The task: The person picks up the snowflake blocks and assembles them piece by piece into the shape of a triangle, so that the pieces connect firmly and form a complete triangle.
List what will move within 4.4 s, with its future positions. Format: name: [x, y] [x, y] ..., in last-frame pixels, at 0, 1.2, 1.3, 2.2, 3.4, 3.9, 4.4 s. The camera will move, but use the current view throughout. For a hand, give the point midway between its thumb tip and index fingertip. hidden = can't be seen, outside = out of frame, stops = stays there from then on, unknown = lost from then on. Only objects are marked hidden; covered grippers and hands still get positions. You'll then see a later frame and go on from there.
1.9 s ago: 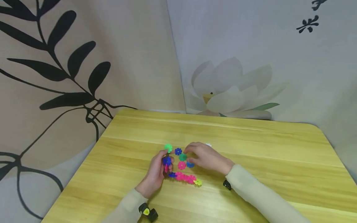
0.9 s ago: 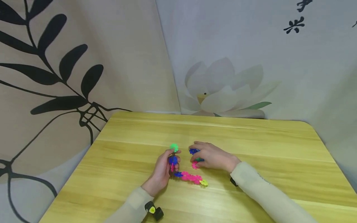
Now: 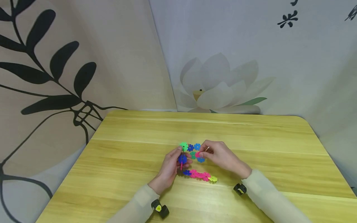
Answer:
multicolored snowflake block chain: [187, 173] [190, 175] [190, 175] [191, 178] [186, 179] [185, 179] [189, 177]
pink snowflake block: [199, 155] [196, 149] [195, 149] [196, 152] [188, 152] [186, 152] [192, 151]
right hand: [196, 154] [195, 152] [194, 152] [195, 153] [194, 153] [189, 156] [197, 153]

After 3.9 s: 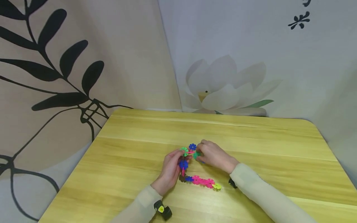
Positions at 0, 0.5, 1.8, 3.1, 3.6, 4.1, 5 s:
multicolored snowflake block chain: [189, 179] [193, 178] [194, 176] [194, 178] [196, 178] [198, 180] [196, 182]
pink snowflake block: [191, 152] [197, 152] [198, 151] stops
teal green snowflake block: [196, 155] [204, 155] stops
left hand: [184, 151] [193, 151] stops
right hand: [193, 156] [202, 154] stops

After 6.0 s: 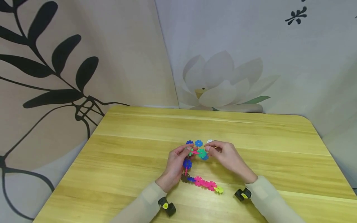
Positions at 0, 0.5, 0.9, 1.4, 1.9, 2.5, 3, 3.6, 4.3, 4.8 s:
multicolored snowflake block chain: [191, 180] [191, 179] [191, 180] [191, 180] [191, 179] [192, 180] [194, 178] [197, 179] [200, 180] [199, 181]
light blue snowflake block: [205, 157] [205, 157] [206, 157] [212, 155] [212, 153] [210, 152] [210, 153] [209, 152] [209, 153] [212, 156]
left hand: [189, 146] [188, 146] [187, 146] [188, 146] [188, 145] [191, 146] [194, 148] [195, 148] [196, 149] [198, 151]
right hand: [202, 147] [202, 155] [202, 157] [209, 155] [209, 154] [206, 154] [206, 155] stops

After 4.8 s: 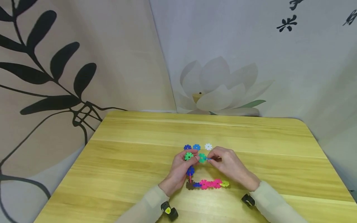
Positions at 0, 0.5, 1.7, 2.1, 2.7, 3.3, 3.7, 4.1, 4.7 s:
white snowflake block: [208, 147] [208, 147] [214, 150] [217, 152] [218, 159] [216, 160] [216, 159] stops
right hand: [204, 160] [209, 151] [211, 149] [213, 153] [213, 158] [213, 159] stops

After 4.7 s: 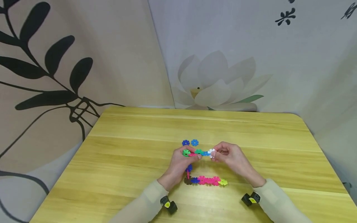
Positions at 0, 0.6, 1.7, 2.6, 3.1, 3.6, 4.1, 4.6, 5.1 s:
light blue snowflake block: [195, 142] [195, 142] [194, 143] [207, 142] [213, 142] [218, 147] [218, 150] stops
left hand: [196, 155] [193, 150] [186, 145] [188, 146] [189, 146] [191, 148] stops
right hand: [209, 154] [210, 143] [191, 142] [204, 142] [210, 141] [216, 147] [215, 150] stops

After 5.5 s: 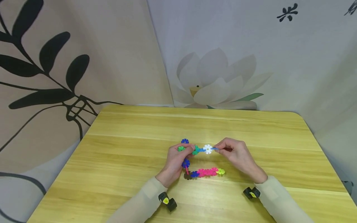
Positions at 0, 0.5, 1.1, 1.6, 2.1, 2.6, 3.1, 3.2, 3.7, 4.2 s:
multicolored snowflake block chain: [194, 174] [195, 173] [194, 175] [193, 178] [189, 178] [171, 178] [170, 178] [170, 178] [177, 177] [182, 177]
teal green snowflake block: [196, 150] [196, 149] [195, 150] [191, 155] [183, 155] [169, 153] [167, 153] [168, 152] [175, 152] [181, 152]
light blue snowflake block: [202, 150] [203, 149] [201, 151] [197, 150] [188, 151] [174, 149] [171, 149] [173, 148] [180, 148] [186, 147]
white snowflake block: [208, 149] [209, 148] [208, 150] [203, 149] [194, 148] [180, 146] [178, 145] [179, 146] [186, 145] [192, 145]
light blue snowflake block: [215, 149] [215, 148] hidden hidden [201, 145] [187, 142] [184, 142] [185, 142] [194, 142] [200, 142]
dark blue snowflake block: [185, 141] [185, 141] [185, 141] [185, 141] [185, 141] [185, 141] [184, 143] [186, 143] [199, 143] [211, 139]
left hand: [191, 147] [191, 145] [186, 142] [191, 148] [183, 149] [169, 147] [167, 146] [168, 147] [176, 145] [182, 145]
right hand: [214, 151] [211, 149] [206, 149] [202, 147] [199, 138] [187, 139] [181, 142] [182, 144] [195, 144] [207, 139]

